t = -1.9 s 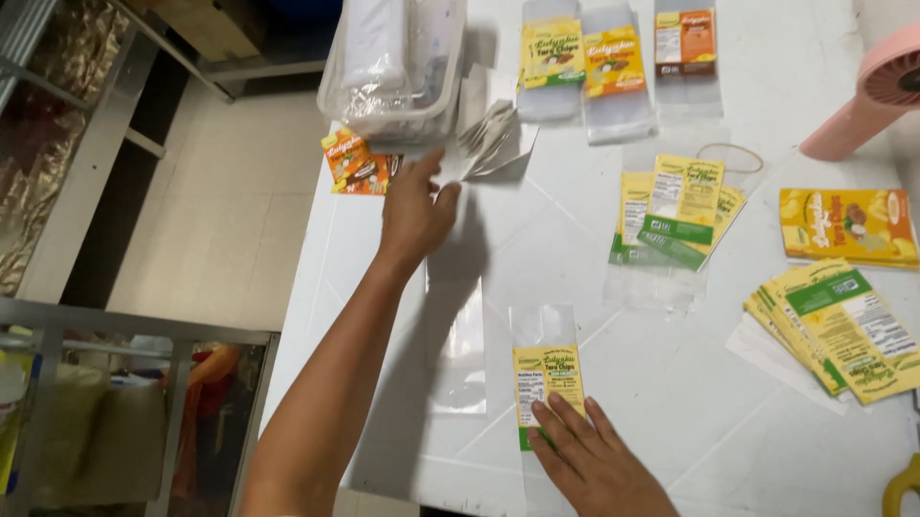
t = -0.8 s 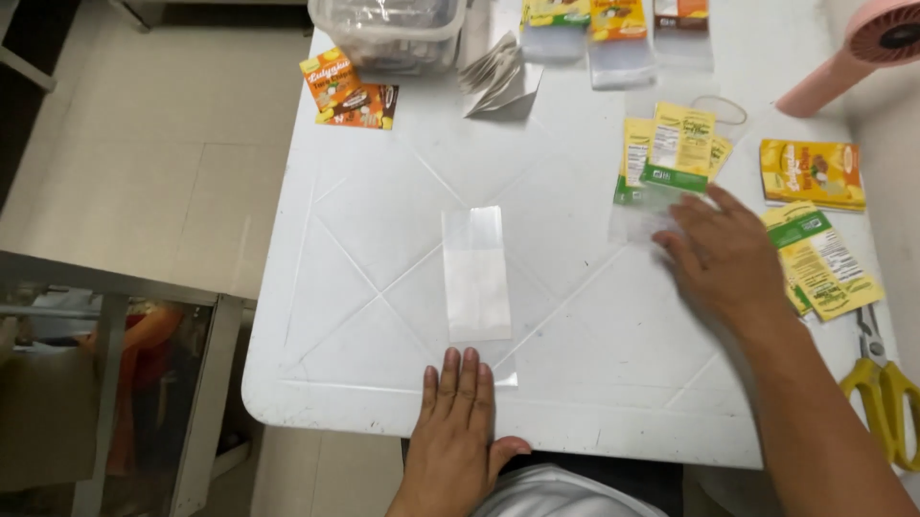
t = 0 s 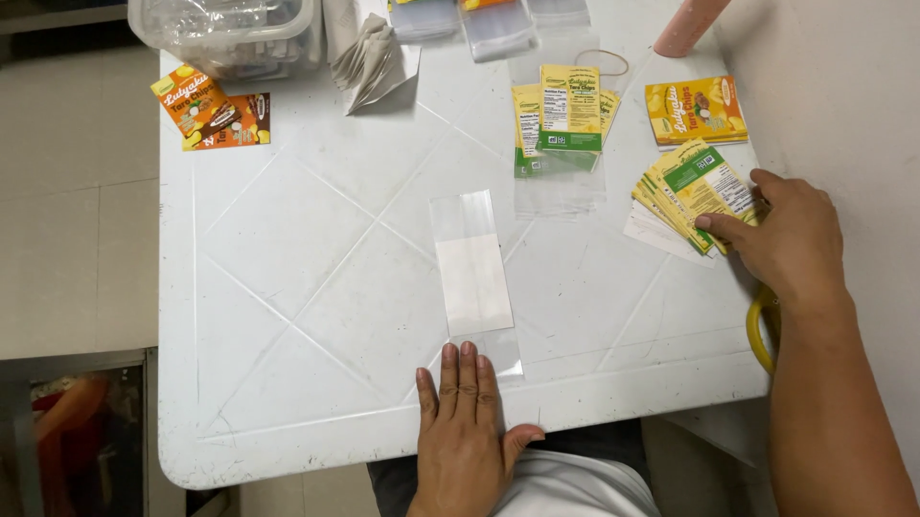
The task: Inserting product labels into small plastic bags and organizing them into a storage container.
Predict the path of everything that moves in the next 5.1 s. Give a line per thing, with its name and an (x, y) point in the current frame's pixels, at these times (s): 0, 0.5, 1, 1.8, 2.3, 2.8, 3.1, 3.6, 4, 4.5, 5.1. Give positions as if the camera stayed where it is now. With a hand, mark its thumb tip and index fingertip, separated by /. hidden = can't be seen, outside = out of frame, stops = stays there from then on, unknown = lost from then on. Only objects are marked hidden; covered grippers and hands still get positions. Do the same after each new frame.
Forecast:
yellow-green sticker label: (710, 190) (744, 184) (534, 352) (468, 361) (471, 362) (471, 360) (471, 359) (471, 353) (472, 349) stops
left hand: (546, 430)/(484, 358) (544, 433)/(484, 358) (496, 359)/(502, 315) (499, 356)/(466, 367) (503, 358)/(468, 367) (505, 359)/(470, 368) (504, 357)/(468, 370) (504, 349)/(467, 363) stops
right hand: (700, 218)/(757, 175) (774, 191)/(778, 178) (541, 345)/(537, 313) (523, 352)/(525, 332) (528, 353)/(542, 334) (527, 353)/(542, 334) (527, 352)/(540, 337) (527, 351)/(540, 339) (528, 349)/(539, 341) (529, 344)/(545, 331) (531, 347)/(547, 328)

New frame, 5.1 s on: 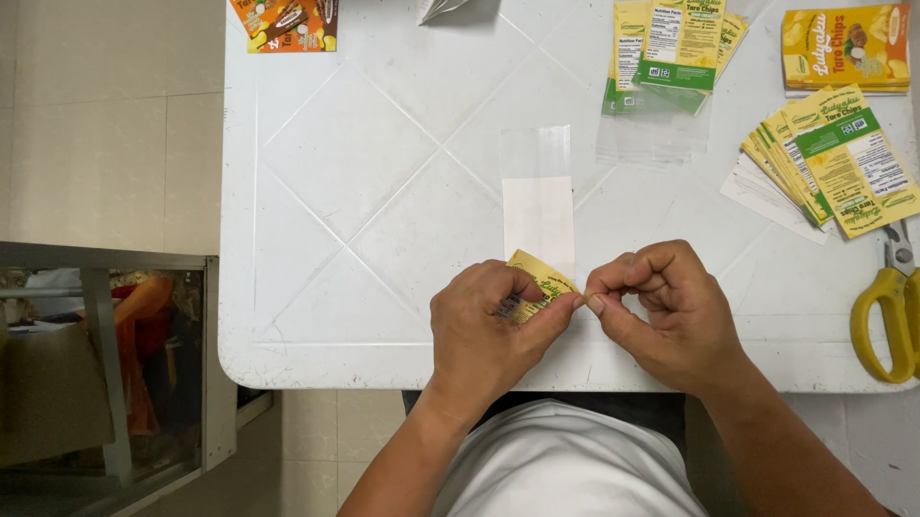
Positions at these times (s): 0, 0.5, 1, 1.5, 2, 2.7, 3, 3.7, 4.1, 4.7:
yellow-green sticker label: (535, 290) (536, 292) (537, 271) (532, 261) (531, 261) (549, 268) (569, 328) (528, 253) (561, 296) (550, 259)
white sticker backing sheet: hidden hidden hidden hidden hidden (591, 285) (568, 282) (556, 265) hidden hidden
left hand: (576, 298)/(533, 304) (572, 297)/(535, 307) (559, 290)/(537, 279) (572, 301)/(576, 300) (567, 296)/(575, 302) (562, 307)/(568, 313) (528, 298)/(534, 299) (555, 305)/(562, 317) (564, 328)/(511, 249) (535, 253)/(505, 221)
right hand: (599, 302)/(622, 284) (596, 302)/(617, 288) (606, 294)/(629, 279) (598, 299)/(633, 282) (593, 295)/(614, 296) (615, 278)/(637, 267) (593, 283)/(577, 269) (561, 320)/(566, 257) (567, 310)/(561, 293) (561, 268)/(570, 271)

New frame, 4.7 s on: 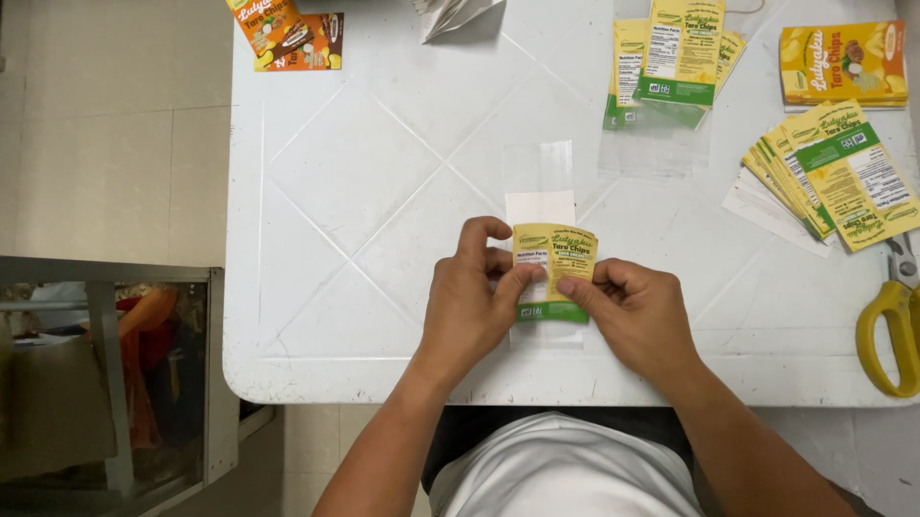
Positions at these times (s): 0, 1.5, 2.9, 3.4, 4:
yellow-green sticker label: (553, 273) (549, 246) stops
left hand: (539, 268)/(509, 235) (529, 253)/(532, 237) (542, 258)/(527, 227) (542, 259)/(528, 220) (543, 259)/(529, 219)
right hand: (564, 281)/(574, 285) (576, 268)/(607, 252) (576, 262)/(609, 248) stops

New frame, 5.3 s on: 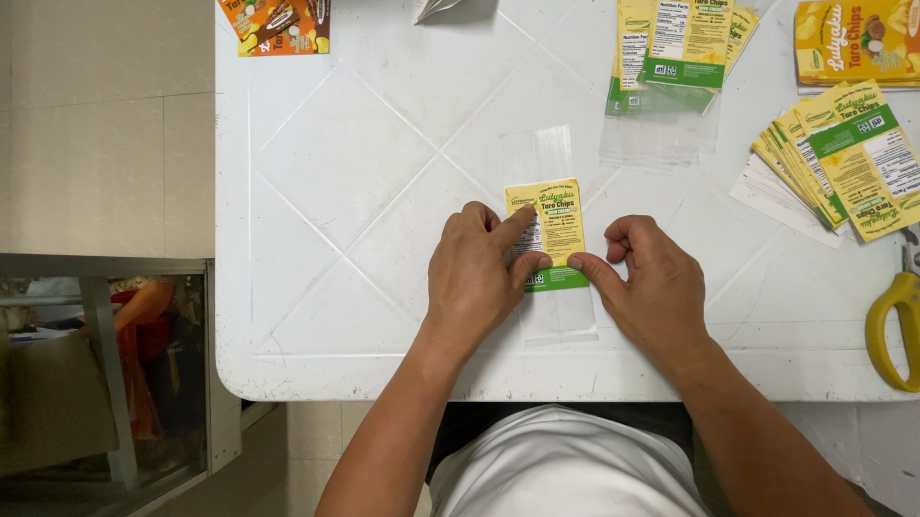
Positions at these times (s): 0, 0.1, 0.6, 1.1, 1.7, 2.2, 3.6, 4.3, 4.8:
clear bag with white-backed label: (546, 234) (546, 234) (546, 234) (546, 234) (546, 234) (546, 234) (546, 234) (540, 278) (457, 341)
yellow-green sticker label: (548, 234) (548, 234) (548, 234) (547, 236) (545, 238) (546, 237) (542, 231) (542, 269) (461, 335)
white sticker backing sheet: hidden hidden hidden hidden hidden hidden (396, 373) (398, 269) (392, 266)
left hand: (541, 254)/(526, 214) (540, 254)/(526, 214) (542, 253)/(526, 212) (541, 254)/(527, 213) (539, 256)/(526, 215) (546, 253)/(521, 201) (383, 380)/(338, 318) (371, 281)/(339, 259) (364, 279)/(337, 265)
right hand: (578, 255)/(612, 240) (577, 256)/(612, 241) (579, 255)/(611, 241) (579, 254)/(609, 240) (548, 232)/(560, 196) (557, 223)/(576, 184) (510, 285)/(546, 211) (519, 409)/(535, 327) (495, 404)/(470, 370)

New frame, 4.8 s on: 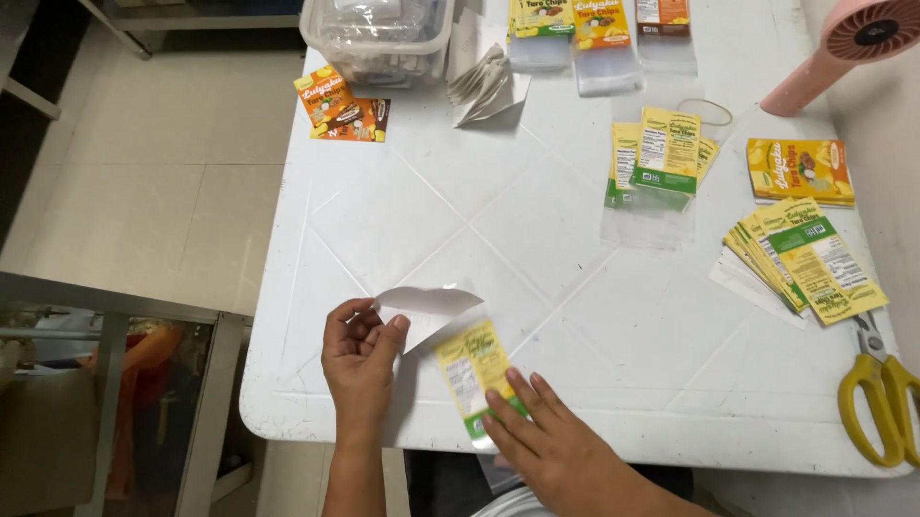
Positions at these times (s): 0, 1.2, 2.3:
clear bag with white-backed label: (479, 382) (713, 159) (706, 149)
yellow-green sticker label: (479, 382) (695, 168) (695, 159)
white sticker backing sheet: (424, 312) (515, 7) (488, 39)
pile of curled backing papers: (486, 86) (486, 86) (489, 64)
left hand: (399, 321)/(377, 308) (486, 35)/(484, 49) (473, 81)/(490, 47)
right hand: (506, 453)/(486, 415) (625, 262)/(647, 227) (631, 257)/(654, 215)

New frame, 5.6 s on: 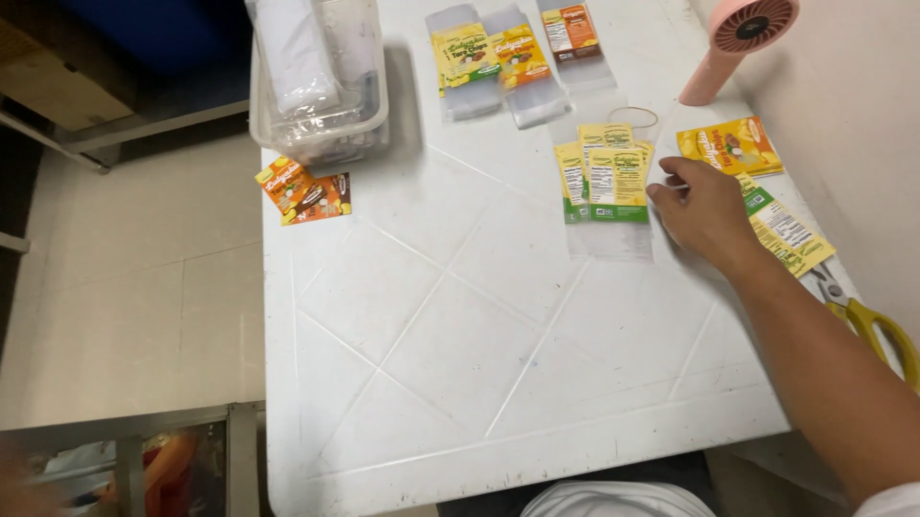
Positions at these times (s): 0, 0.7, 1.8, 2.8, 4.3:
clear bag with white-backed label: (617, 188) (620, 188) (529, 225) (586, 289) (571, 253)
yellow-green sticker label: (617, 185) (620, 186) (528, 222) (587, 289) (569, 258)
stack of labeled clear bags: (601, 180) (607, 180) (546, 215) (601, 276) (572, 248)
left hand: (142, 439)/(141, 426) (346, 373)/(337, 355) (546, 190)/(475, 173) (557, 337)/(527, 284) (530, 318)/(519, 306)
right hand: (649, 192)/(658, 168) (615, 167)/(658, 149) (563, 150)/(576, 125) (649, 237)/(653, 215) (576, 291)/(563, 266)

